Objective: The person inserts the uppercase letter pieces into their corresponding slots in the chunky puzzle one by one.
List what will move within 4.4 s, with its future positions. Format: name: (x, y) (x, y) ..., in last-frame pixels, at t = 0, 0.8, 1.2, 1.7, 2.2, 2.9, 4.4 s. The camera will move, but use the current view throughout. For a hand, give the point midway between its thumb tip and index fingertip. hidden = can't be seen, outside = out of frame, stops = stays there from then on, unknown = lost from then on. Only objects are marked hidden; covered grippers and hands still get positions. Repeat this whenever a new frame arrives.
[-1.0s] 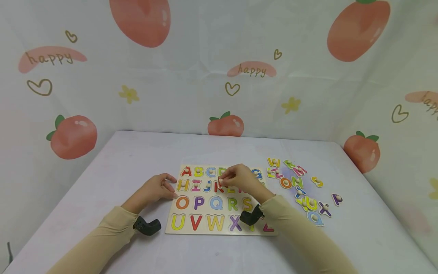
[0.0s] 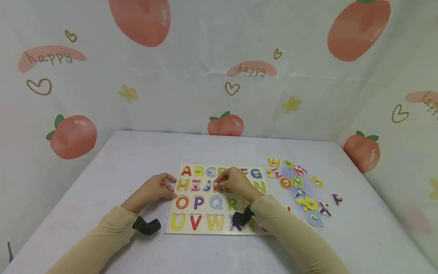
yellow-green letter L piece: (271, 174) (271, 174) (271, 174) (271, 174) (271, 174) (271, 174) (257, 170)
right hand: (213, 187) (223, 179) (256, 170) (291, 168) (274, 167) (268, 172) (254, 171)

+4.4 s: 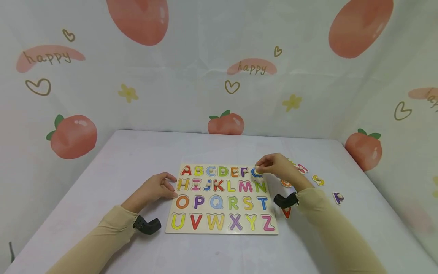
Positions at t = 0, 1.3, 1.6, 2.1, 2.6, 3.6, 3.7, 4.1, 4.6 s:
yellow-green letter L piece: (257, 169) (229, 186) stops
right hand: (255, 170) (226, 188) (225, 188) (239, 177) (273, 164) (298, 167) (298, 169) (299, 169) (297, 164)

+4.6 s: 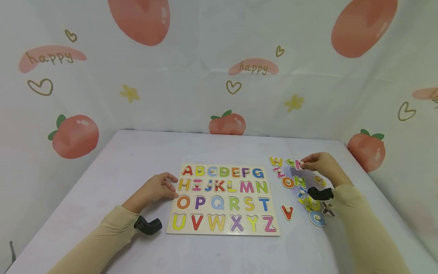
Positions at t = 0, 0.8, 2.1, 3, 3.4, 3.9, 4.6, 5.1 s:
pink letter M piece: (300, 164) (254, 175) (244, 186) stops
right hand: (298, 165) (255, 176) (244, 187) (244, 187) (247, 183) (275, 164) (299, 178) (298, 182)

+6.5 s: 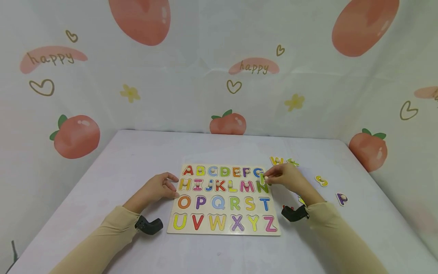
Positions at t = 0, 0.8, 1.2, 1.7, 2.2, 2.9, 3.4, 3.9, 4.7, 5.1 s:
orange letter O piece: (289, 181) (289, 181) (289, 181) (289, 181) (289, 181) (289, 182) (282, 175) (238, 180) (189, 199) (184, 201)
right hand: (264, 180) (260, 188) (260, 187) (283, 171) (288, 179) (287, 184) (281, 177) (236, 182) (185, 201) (181, 203)

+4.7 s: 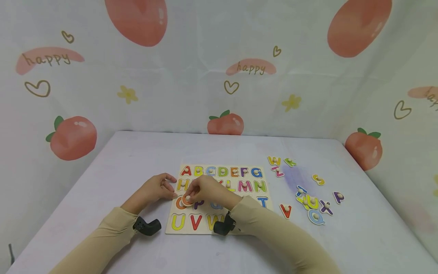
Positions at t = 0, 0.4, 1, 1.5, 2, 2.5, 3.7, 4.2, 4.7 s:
purple letter P piece: (339, 197) (339, 197) (339, 197) (339, 197) (339, 197) (339, 197) (339, 197) (338, 197) (336, 183)
right hand: (184, 201) (180, 204) (177, 205) (183, 200) (230, 177) (282, 162) (340, 193) (339, 197) (332, 182)

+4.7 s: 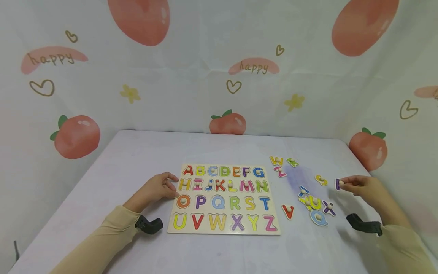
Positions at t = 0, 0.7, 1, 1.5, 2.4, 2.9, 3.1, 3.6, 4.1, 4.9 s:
purple letter P piece: (339, 184) (250, 177) (224, 185) (205, 196) (199, 201) stops
right hand: (336, 183) (250, 179) (223, 186) (204, 197) (197, 203) (199, 199) (208, 194) (260, 176) (299, 180) (319, 217)

